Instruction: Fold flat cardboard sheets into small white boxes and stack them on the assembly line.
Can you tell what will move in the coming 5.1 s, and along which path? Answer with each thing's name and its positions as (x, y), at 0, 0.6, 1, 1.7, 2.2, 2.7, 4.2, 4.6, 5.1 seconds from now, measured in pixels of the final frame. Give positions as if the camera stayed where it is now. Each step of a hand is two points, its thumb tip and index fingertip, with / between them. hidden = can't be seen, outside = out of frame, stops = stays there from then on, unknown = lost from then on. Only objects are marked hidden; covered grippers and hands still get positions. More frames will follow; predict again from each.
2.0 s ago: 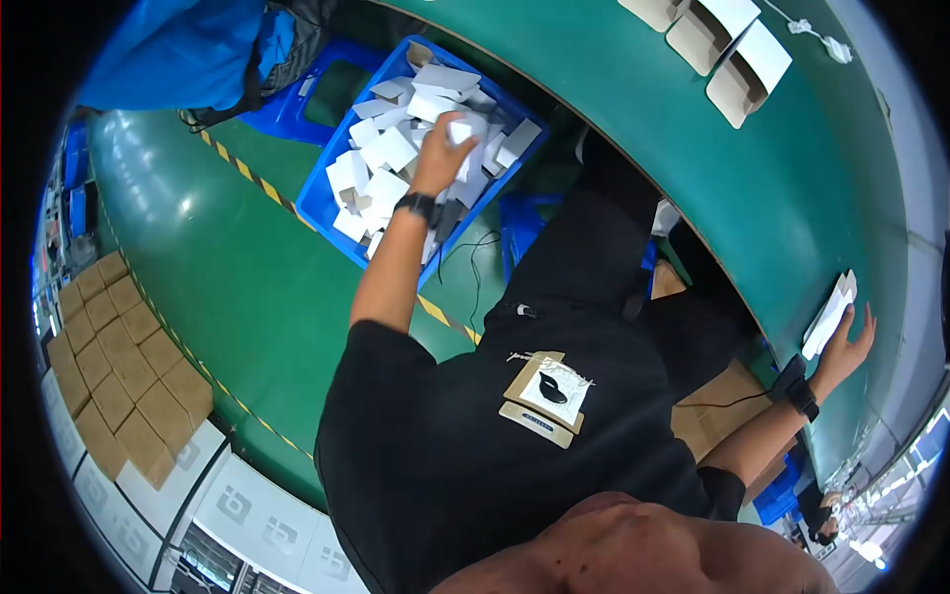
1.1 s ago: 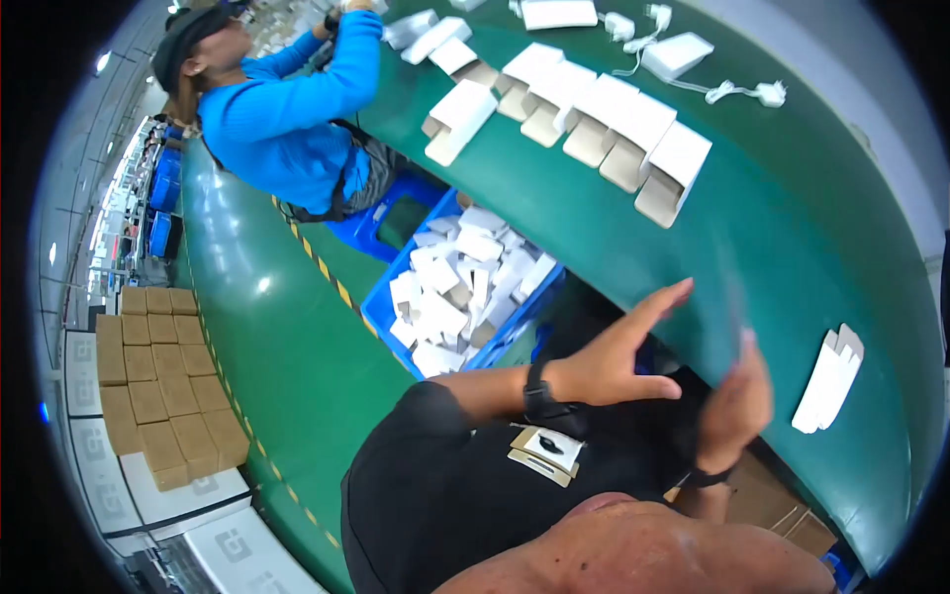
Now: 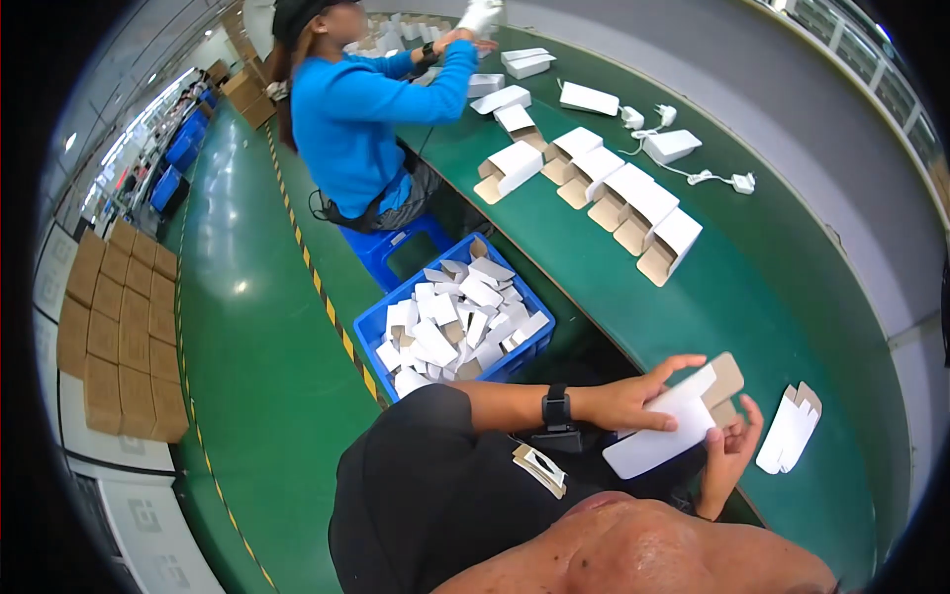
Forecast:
small white cardboard box: (671, 420) (662, 338) (637, 336) (603, 333) (599, 324) (593, 331) hidden hidden hidden
small white cardboard box: (788, 429) (788, 429) (788, 429) (788, 429) (788, 429) (788, 429) (703, 396) (676, 443) (672, 442)
left hand: (676, 433)/(705, 367) (670, 321)/(674, 281) (645, 325)/(656, 276) (610, 309)/(619, 289) (602, 285)/(612, 274) (595, 299)/(600, 286) (691, 409)/(703, 337) (661, 469)/(696, 437) (670, 458)/(696, 396)
right hand: (712, 432)/(722, 418) (698, 328)/(703, 314) (678, 315)/(677, 305) (625, 309)/(632, 292) (629, 304)/(639, 291) (620, 307)/(622, 299) (688, 408)/(696, 390) (716, 453)/(729, 434) (695, 464)/(711, 444)

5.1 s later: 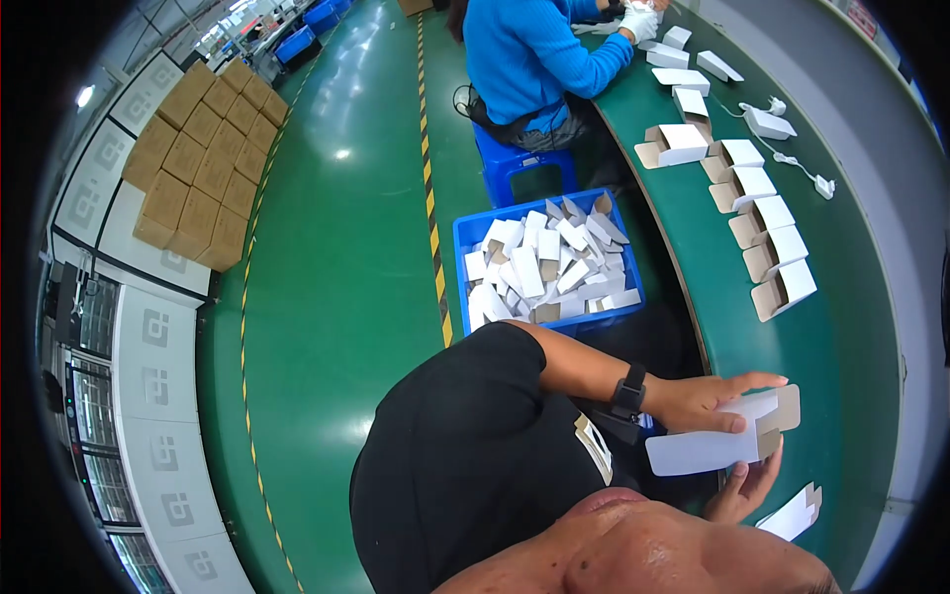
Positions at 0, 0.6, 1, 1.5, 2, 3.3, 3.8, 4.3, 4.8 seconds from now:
small white cardboard box: (721, 437) (729, 425) (727, 419) (725, 414) (718, 367) (599, 222) hidden hidden hidden
small white cardboard box: (791, 514) (791, 514) (791, 514) (791, 514) (791, 514) (804, 484) (789, 300) (765, 386) (776, 377)
left hand: (745, 433)/(779, 390) (743, 417)/(767, 398) (744, 416)/(763, 388) (732, 428)/(769, 393) (760, 342)/(781, 328) (600, 203)/(596, 197) (774, 345)/(793, 307) (754, 386)/(774, 381) (771, 372)/(794, 353)
right hand: (747, 459)/(762, 448) (775, 432)/(768, 423) (776, 430)/(780, 409) (773, 427)/(771, 417) (773, 357)/(781, 346) (807, 487)/(811, 494) (768, 362)/(775, 345) (769, 409)/(788, 402) (792, 386)/(802, 374)

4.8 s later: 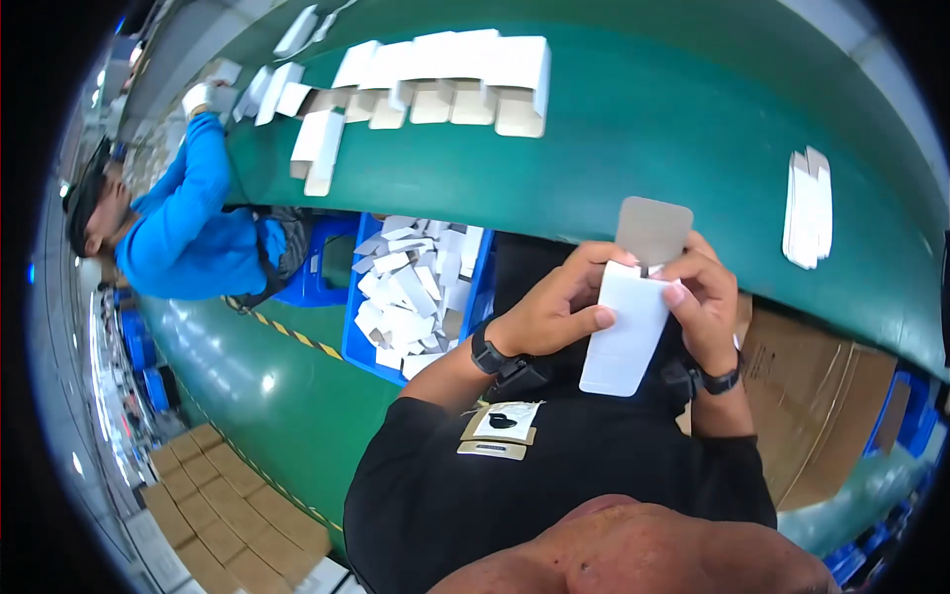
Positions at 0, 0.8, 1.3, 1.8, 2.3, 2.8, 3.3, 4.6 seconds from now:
small white cardboard box: (631, 312) (576, 302) (511, 373) (374, 290) (402, 349) (410, 325) hidden hidden
small white cardboard box: (807, 209) (807, 209) (807, 209) (807, 209) (818, 237) (812, 234) (752, 174) (695, 256)
left hand: (618, 321)/(627, 245) (580, 316)/(553, 243) (501, 359)/(491, 323) (347, 279)/(334, 266) (383, 353)/(376, 357) (443, 363)/(425, 350) (616, 332)/(607, 227) (702, 230)/(688, 168)
right hand: (662, 289)/(661, 250) (614, 282)/(604, 267) (542, 329)/(528, 314) (777, 250)/(801, 224) (805, 252)/(828, 234) (802, 252)/(825, 236) (754, 262)/(774, 228) (730, 236)/(727, 214)

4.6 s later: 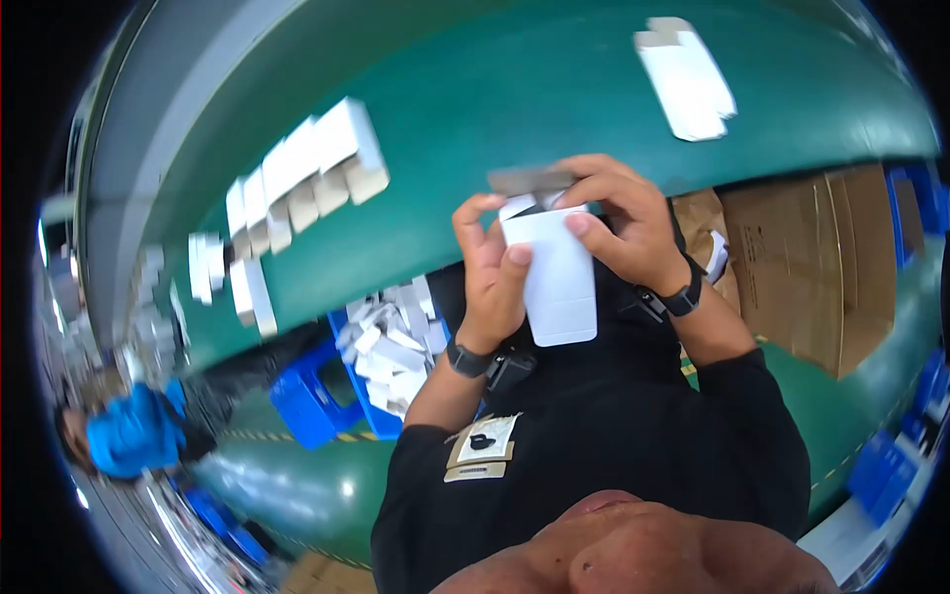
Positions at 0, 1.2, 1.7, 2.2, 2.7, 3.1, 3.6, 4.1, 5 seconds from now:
small white cardboard box: (552, 264) (404, 413) (399, 455) hidden hidden hidden hidden hidden hidden
small white cardboard box: (684, 82) (684, 82) (716, 117) (696, 101) (432, 226) (633, 263) (628, 266) (470, 327) (389, 471)
left hand: (530, 248)/(492, 191) (394, 413)/(371, 405) (385, 457)/(383, 463) (390, 448)/(390, 446) (473, 301)/(416, 181) (558, 295)/(553, 190) (528, 230)/(502, 168) (510, 302)/(458, 237) (382, 464)/(366, 470)
right hand: (563, 231)/(549, 211) (592, 196)/(591, 139) (705, 123)/(717, 92) (682, 100)/(694, 101) (496, 263)/(479, 241) (611, 209)/(612, 180) (590, 229)/(570, 192) (528, 264)/(516, 255) (672, 117)/(686, 76)

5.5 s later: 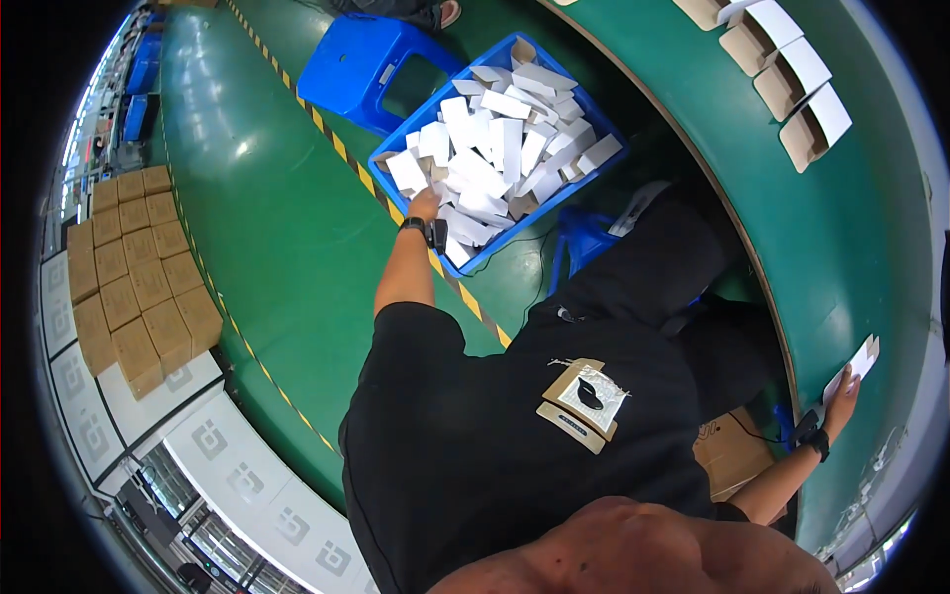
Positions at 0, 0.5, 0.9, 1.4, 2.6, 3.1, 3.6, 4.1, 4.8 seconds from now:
small white cardboard box: (405, 172) (462, 159) hidden hidden hidden hidden hidden hidden hidden
small white cardboard box: (853, 367) (857, 386) (901, 296) (868, 346) (865, 328) (869, 347) (869, 352) (864, 334) (933, 225)
left hand: (443, 190)/(431, 183) (674, 209)/(681, 196) (893, 353)/(899, 276) (885, 361)/(889, 303) (891, 325)/(894, 302) (890, 339)/(906, 303) (867, 356)/(900, 320) (873, 332)/(888, 308) unknown
right hand: (851, 374)/(858, 379) (862, 393)/(862, 395) (861, 346)/(878, 333) (862, 382)/(871, 363) (890, 345)/(891, 333) (895, 369)/(902, 357) (885, 360)/(894, 350) (881, 358)/(891, 343) (882, 354)/(898, 358)

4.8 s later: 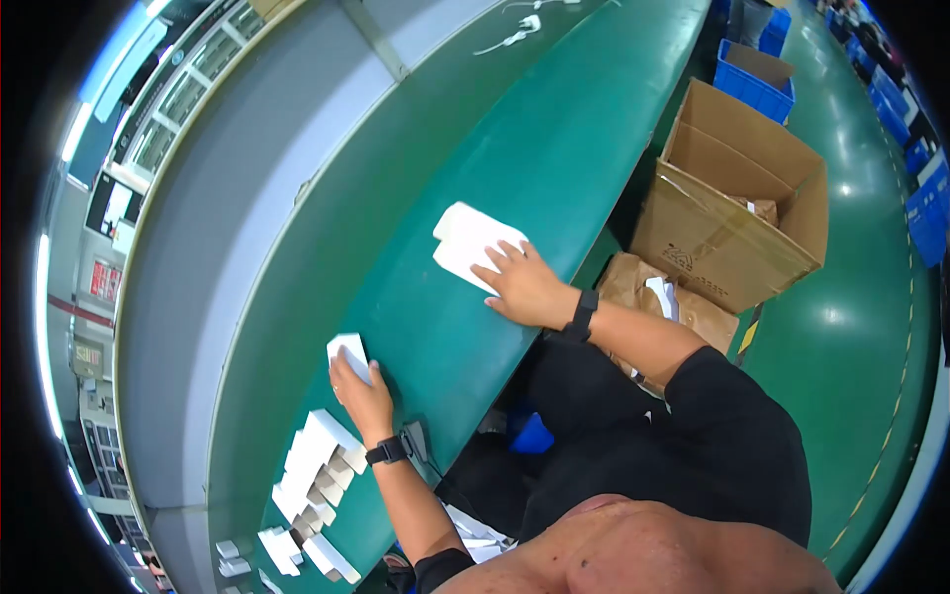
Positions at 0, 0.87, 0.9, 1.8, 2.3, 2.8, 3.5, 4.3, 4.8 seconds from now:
small white cardboard box: (349, 361) (377, 390) stops
small white cardboard box: (478, 247) (483, 430) (494, 442) (521, 449) (532, 453) (536, 435) (440, 379) stops
left hand: (372, 360)/(336, 344) (466, 485)/(473, 410) (481, 499)/(490, 417) (488, 464)/(443, 431) (509, 471)/(462, 435) (493, 443)/(477, 416) (494, 475)/(483, 467) (576, 571)/(574, 570) outside
right hand: (497, 296)/(484, 263) (510, 446)/(495, 423) (512, 433)/(502, 407) (488, 447)/(476, 438) (490, 437)/(481, 435) (502, 420)/(487, 412) (525, 426)/(516, 418) (560, 544)/(542, 544) outside

